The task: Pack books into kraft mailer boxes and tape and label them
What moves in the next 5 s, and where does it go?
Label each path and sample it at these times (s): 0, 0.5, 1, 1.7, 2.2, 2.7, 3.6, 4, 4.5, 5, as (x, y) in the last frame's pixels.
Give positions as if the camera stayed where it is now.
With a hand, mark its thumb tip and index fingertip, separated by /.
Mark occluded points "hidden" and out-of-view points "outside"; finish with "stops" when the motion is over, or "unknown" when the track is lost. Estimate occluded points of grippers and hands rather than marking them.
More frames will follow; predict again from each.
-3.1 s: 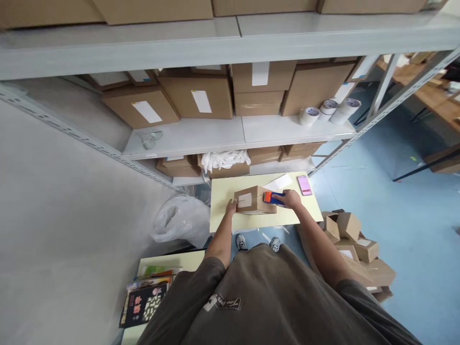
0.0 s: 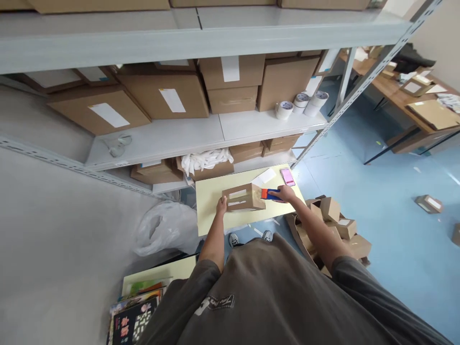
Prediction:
kraft mailer box: hidden (228, 199) (241, 198) (239, 198) (236, 194) (232, 189) stops
orange and blue tape dispenser: (272, 195) (233, 193) (275, 192) (278, 195) stops
white shipping label: (259, 180) (259, 180) (259, 180) (259, 180) (259, 180) (259, 180) (260, 176) (258, 179) (271, 169) (276, 169)
right hand: (269, 192)/(278, 195) (227, 193)/(239, 189) (270, 191)/(280, 189) (269, 197)/(272, 197) (249, 192)/(248, 187) unknown

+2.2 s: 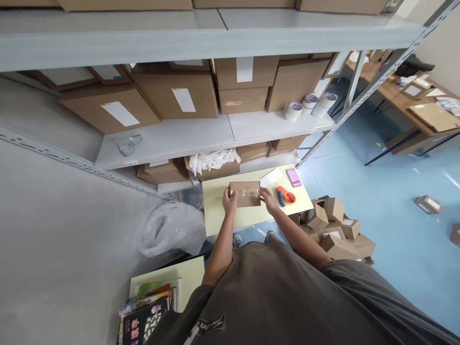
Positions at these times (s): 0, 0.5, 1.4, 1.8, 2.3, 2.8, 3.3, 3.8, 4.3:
white shipping label: (267, 180) (267, 180) (267, 177) (265, 180) (280, 170) (286, 169) (266, 166) (262, 164) (275, 180)
left hand: (234, 192)/(230, 187) (235, 200)/(228, 197) (262, 183)/(259, 178) (262, 178)/(262, 178) (274, 173)/(271, 173) (281, 165)/(277, 165) (269, 169)/(264, 168) (266, 172)/(256, 168) (274, 179)/(272, 179)

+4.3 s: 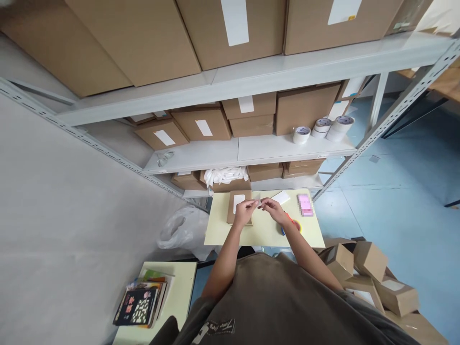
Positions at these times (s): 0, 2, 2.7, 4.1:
white shipping label: (257, 203) (195, 200) (231, 199) (239, 204)
left hand: (258, 202)/(259, 201) (192, 197)/(199, 200) (230, 206)/(231, 207) (242, 212)/(243, 203)
right hand: (261, 204)/(261, 205) (236, 170)/(241, 172) (236, 205)/(240, 209) (243, 215)/(247, 209)

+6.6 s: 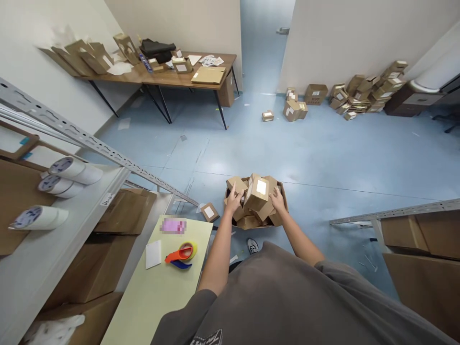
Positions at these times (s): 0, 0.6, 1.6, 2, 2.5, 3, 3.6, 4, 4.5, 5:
kraft mailer box: (259, 193) (254, 203) stops
orange and blue tape dispenser: (181, 256) (181, 256) (182, 260) (192, 247) (183, 254) (122, 305) (85, 307) (67, 283) (53, 261) (60, 251)
white shipping label: (262, 187) (251, 201) stops
left hand: (243, 189)/(236, 181) (206, 216)/(202, 209) (145, 309)/(143, 300) (180, 300)/(175, 296) (163, 309)/(159, 303) outside outside outside outside outside
right hand: (268, 193)/(273, 185) (224, 207)/(225, 194) (166, 275)/(162, 263) (188, 268)/(188, 256) (181, 269)/(177, 263) outside/(105, 334) outside/(66, 335) (52, 310)/(49, 298) (45, 275)/(39, 273) (39, 324)/(19, 315)

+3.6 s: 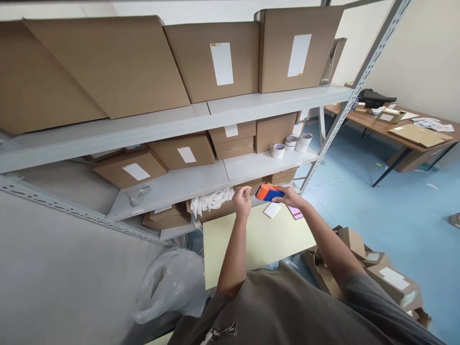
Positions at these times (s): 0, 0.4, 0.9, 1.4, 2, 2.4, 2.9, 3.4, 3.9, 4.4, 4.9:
orange and blue tape dispenser: (270, 194) (265, 176) (260, 163) stops
black crossword book: outside outside outside outside outside outside outside outside outside outside (244, 232)
left hand: (248, 187)/(251, 188) (249, 182)/(239, 174) (241, 201)/(226, 194) (243, 217)/(232, 211) (233, 265)/(224, 260) outside/(182, 342) outside outside outside outside (244, 254)/(235, 243)
right hand: (271, 199)/(273, 197) (269, 182)/(269, 176) (263, 166)/(262, 163) (260, 181)/(258, 172) (245, 241)/(237, 236) (213, 305)/(204, 298) outside outside outside (188, 339)/(185, 322) (261, 231)/(254, 225)

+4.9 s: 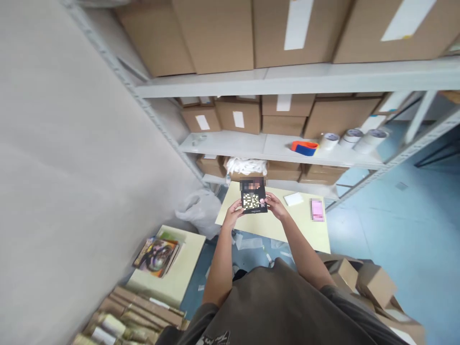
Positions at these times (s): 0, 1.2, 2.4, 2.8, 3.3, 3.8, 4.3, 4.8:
black crossword book: (253, 196) (269, 174) (273, 177) (270, 179) (275, 184) (258, 172) (243, 184) (233, 189)
left hand: (244, 209)/(242, 199) (269, 187)/(270, 175) (275, 185)/(274, 177) (268, 185)/(267, 180) (265, 194)/(263, 182) (263, 186)/(261, 178) (235, 188)/(236, 183) unknown
right hand: (265, 200)/(263, 194) (270, 184)/(268, 180) (273, 188)/(274, 178) (280, 187)/(282, 178) (284, 194)/(285, 188) (260, 190)/(261, 181) (245, 188)/(250, 185) (237, 192)/(241, 190)

